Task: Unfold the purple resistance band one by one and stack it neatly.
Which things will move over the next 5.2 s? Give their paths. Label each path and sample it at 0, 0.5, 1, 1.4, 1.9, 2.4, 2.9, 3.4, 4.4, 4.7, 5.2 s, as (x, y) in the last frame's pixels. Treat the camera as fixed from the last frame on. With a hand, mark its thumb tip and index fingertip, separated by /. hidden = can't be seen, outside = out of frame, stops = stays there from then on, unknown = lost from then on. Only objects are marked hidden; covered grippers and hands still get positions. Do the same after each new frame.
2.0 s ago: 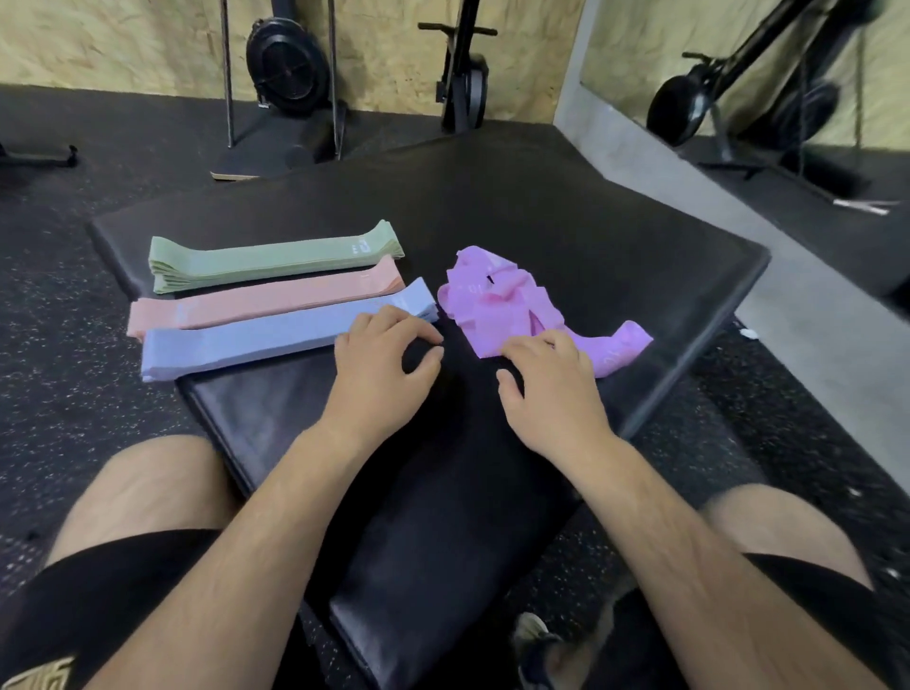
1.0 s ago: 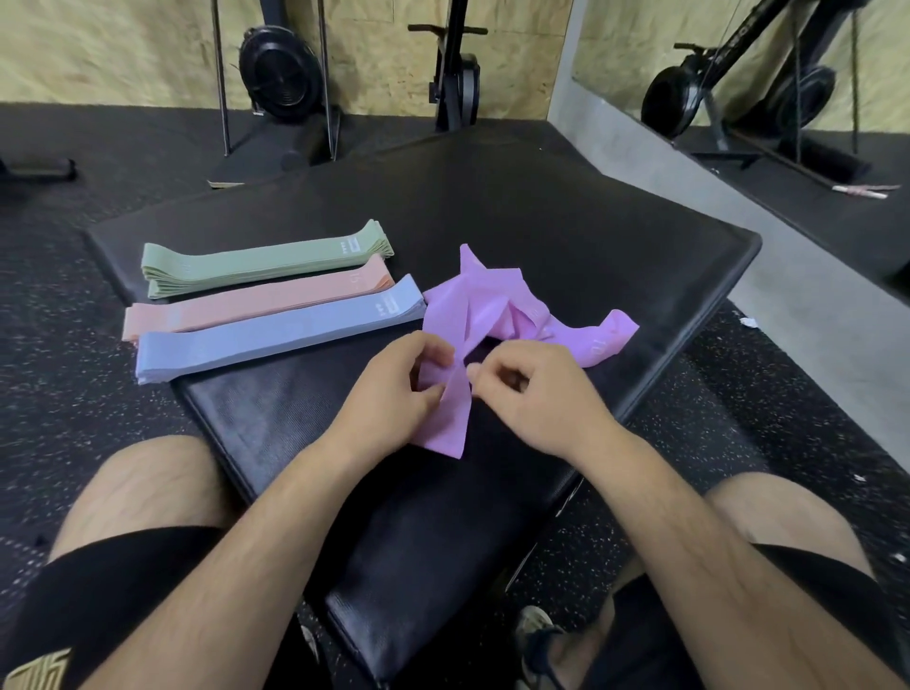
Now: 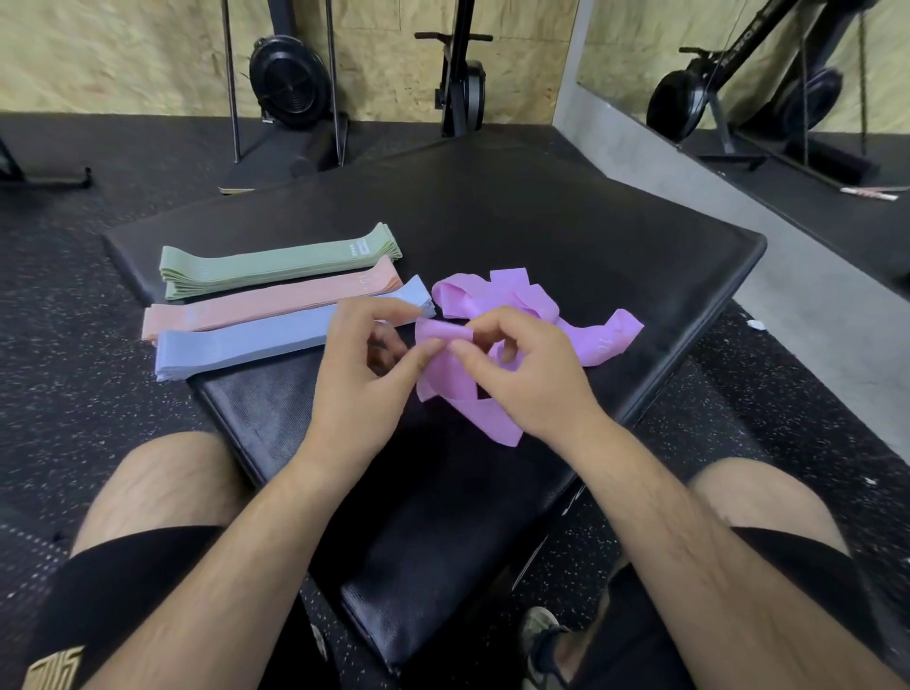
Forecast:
purple resistance band: (458, 381) (433, 379) (379, 370) (391, 360) (404, 350) (398, 352) (403, 336) (403, 373) (403, 400) (414, 401) (367, 404)
left hand: (432, 341)/(418, 324) (388, 313)/(401, 327) (306, 295)/(325, 317) (299, 304)/(320, 324) (278, 302)/(298, 324) (262, 319)/(285, 338) (247, 322)/(270, 341) (260, 332)/(275, 354) (292, 367)/(295, 370) (301, 363)/(299, 371) (454, 379)/(455, 377)
right hand: (460, 346)/(462, 349) (448, 304)/(428, 283) (390, 370)/(403, 365) (433, 384)/(476, 382) (478, 370)/(471, 361) (502, 344)/(507, 357) (525, 318)/(507, 320) (512, 351)/(531, 363) (542, 368)/(538, 368) (539, 351)/(541, 362) (622, 347)/(608, 330)

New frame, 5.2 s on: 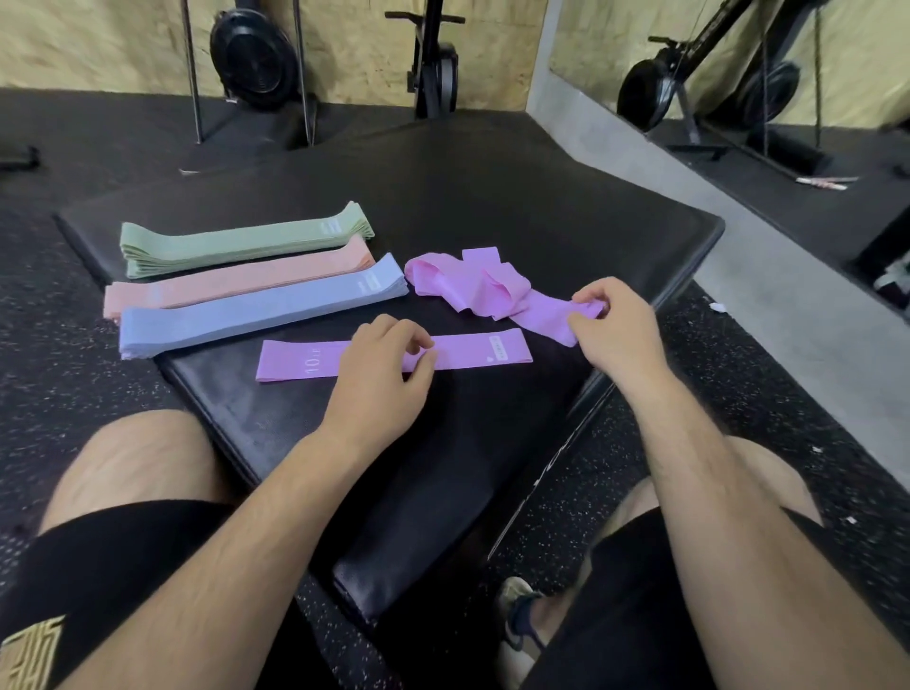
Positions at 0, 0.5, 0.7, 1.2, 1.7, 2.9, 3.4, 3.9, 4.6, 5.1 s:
purple resistance band: (555, 316) (544, 313) (452, 332) (420, 358) (412, 380) (357, 319) (384, 336) (383, 351) (382, 346) (368, 323)
left hand: (427, 352)/(428, 350) (456, 342)/(458, 325) (458, 329)/(453, 301) (393, 307)/(402, 299) (382, 309)/(406, 301) (266, 268)/(267, 286) (271, 311)/(265, 327) (272, 332)/(265, 343) (285, 333)/(278, 344) (381, 328)/(383, 330)
right hand: (588, 319)/(574, 304) (534, 274)/(539, 253) (463, 286)/(451, 276) (421, 321)/(410, 297) (427, 316)/(397, 304) (441, 367)/(450, 361) (515, 327)/(512, 343) (521, 332)/(521, 343) (517, 321)/(527, 329) (497, 292)/(496, 273)

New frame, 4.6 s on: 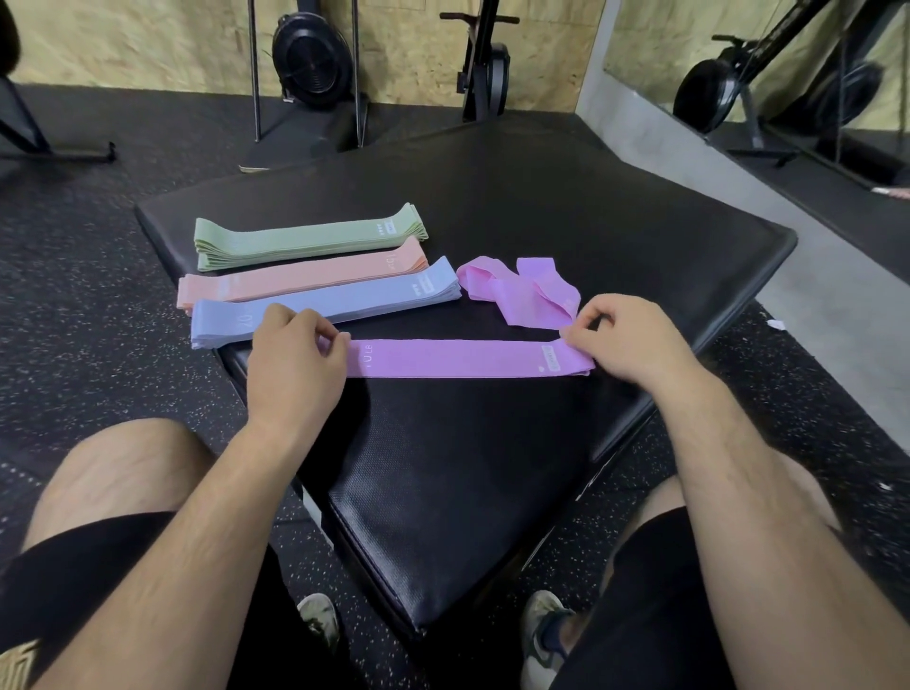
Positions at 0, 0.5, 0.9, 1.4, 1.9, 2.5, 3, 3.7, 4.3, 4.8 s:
purple resistance band: (458, 359) (453, 337) (453, 337) (453, 337) (453, 337) (453, 337) (453, 337) (453, 337) hidden hidden
purple resistance band: (540, 302) (532, 296) (511, 266) (478, 316) (445, 308) (439, 323) (435, 292) (452, 352) (455, 361) (462, 353)
purple resistance band: (483, 279) (483, 279) (483, 279) (483, 279) (483, 279) (483, 279) (483, 279) (483, 279) (483, 279) (508, 286)
left hand: (342, 332)/(335, 343) (435, 332)/(437, 335) (450, 299)/(455, 294) (448, 293)/(422, 314) (420, 306)/(421, 307) (415, 305)/(417, 313) (337, 255)/(340, 274) (333, 318)/(320, 338) (350, 337)/(330, 341) (429, 326)/(425, 333)
right hand: (573, 333)/(583, 341) (553, 301)/(551, 282) (527, 260)/(536, 242) (479, 310)/(483, 302) (469, 300)/(465, 278) (438, 341)/(450, 338) (498, 321)/(524, 330) (575, 342)/(579, 352) (575, 351)/(578, 332) (521, 312)/(533, 286)

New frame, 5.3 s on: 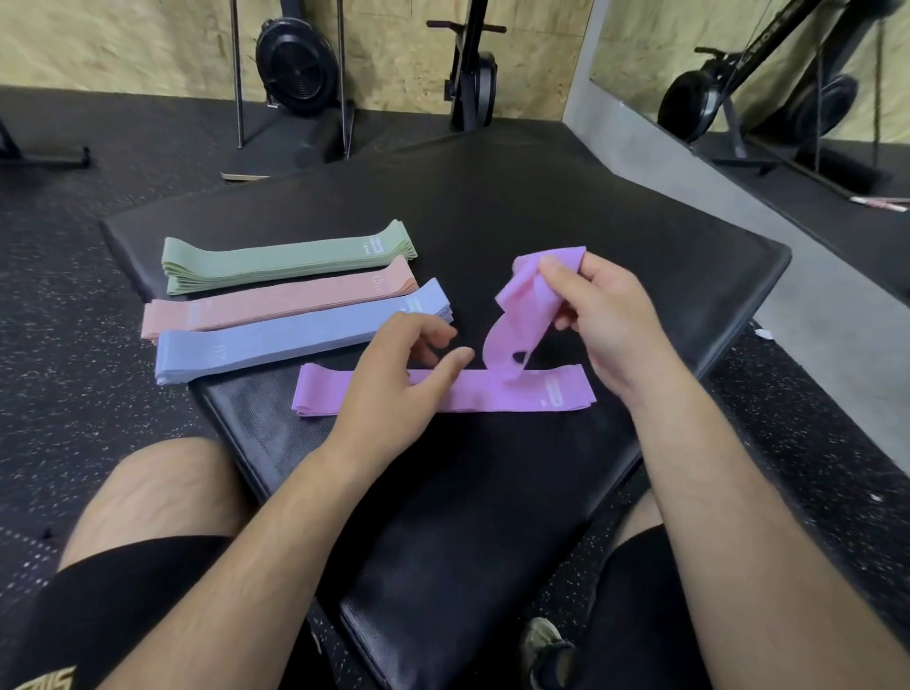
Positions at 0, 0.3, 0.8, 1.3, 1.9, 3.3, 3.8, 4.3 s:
purple resistance band: (526, 310) (544, 344) (536, 367) (528, 381) (537, 384) (499, 430) stops
left hand: (462, 354)/(454, 342) (503, 373)/(506, 361) (439, 329)/(463, 336) (464, 345)/(432, 318) (466, 366)/(448, 339) (455, 372)/(435, 365) (463, 373)/(454, 341) (458, 380)/(460, 337)
right hand: (547, 266)/(524, 278) (538, 253)/(516, 279) (514, 335)/(509, 319) (527, 349)/(502, 349) (546, 275)/(519, 298) (534, 350)/(513, 348) (492, 393)/(483, 349) (488, 384)/(480, 350)

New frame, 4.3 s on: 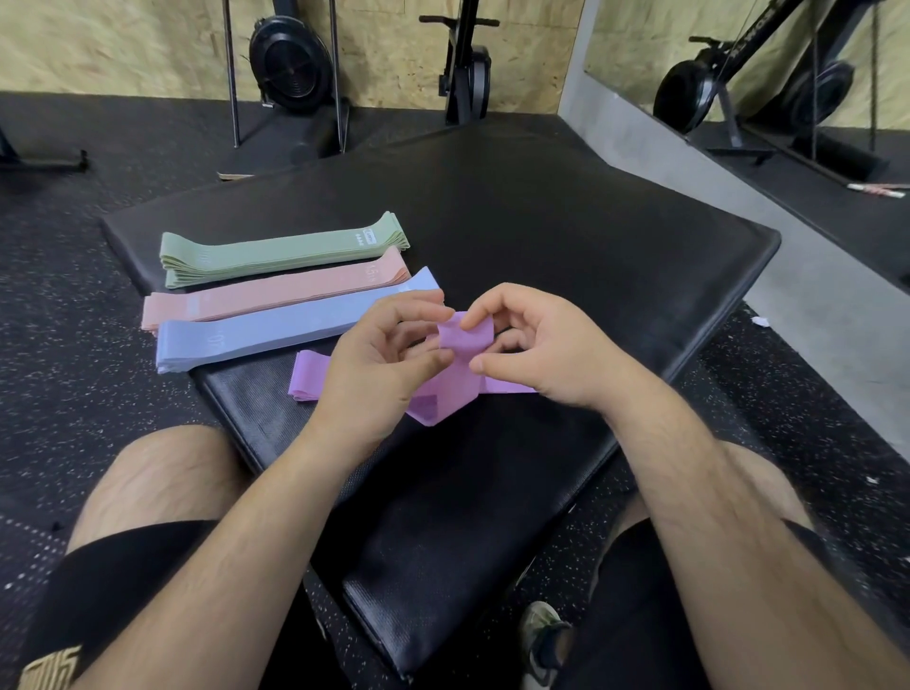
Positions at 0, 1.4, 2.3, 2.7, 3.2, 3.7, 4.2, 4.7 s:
purple resistance band: (455, 367) (437, 356) (404, 329) (420, 326) (447, 373) (438, 377) hidden hidden
left hand: (448, 361)/(448, 318) (430, 317)/(430, 332) (343, 293)/(350, 301) (285, 285)/(291, 300) (309, 341)/(305, 346) (313, 360)/(304, 340) (435, 380)/(443, 338) (432, 387)/(427, 372)
right hand: (477, 364)/(468, 331) (452, 327)/(441, 332) (407, 348)/(426, 350) (492, 361)/(520, 362) (566, 358)/(560, 341) (556, 364)/(539, 328) (476, 377)/(471, 349) (485, 378)/(493, 367)

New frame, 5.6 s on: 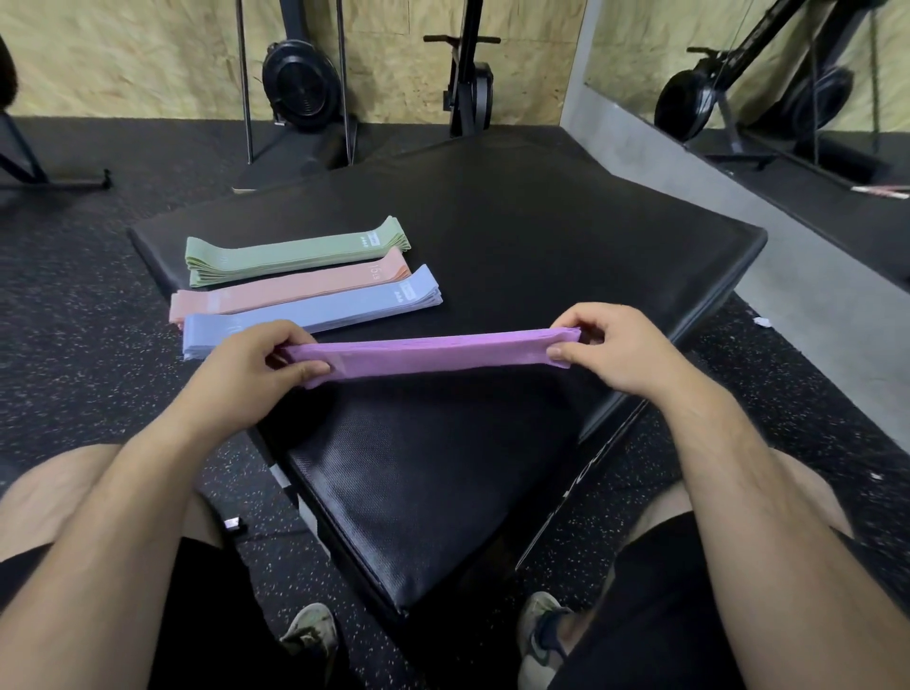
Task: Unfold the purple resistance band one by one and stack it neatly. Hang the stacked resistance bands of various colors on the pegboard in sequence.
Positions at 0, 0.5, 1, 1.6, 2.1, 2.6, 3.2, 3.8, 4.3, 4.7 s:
stack of purple resistance bands: (434, 354) (418, 343) (332, 246) (292, 80) (35, 127) outside outside outside outside outside
left hand: (326, 369)/(313, 367) (301, 372)/(297, 360) (197, 334)/(200, 329) (364, 131)/(290, 60) (33, 156)/outside outside unknown
right hand: (555, 356)/(556, 349) (535, 308)/(525, 288) (479, 153)/(468, 121) outside (224, 85)/(215, 69) outside outside outside outside (153, 283)/(122, 245)

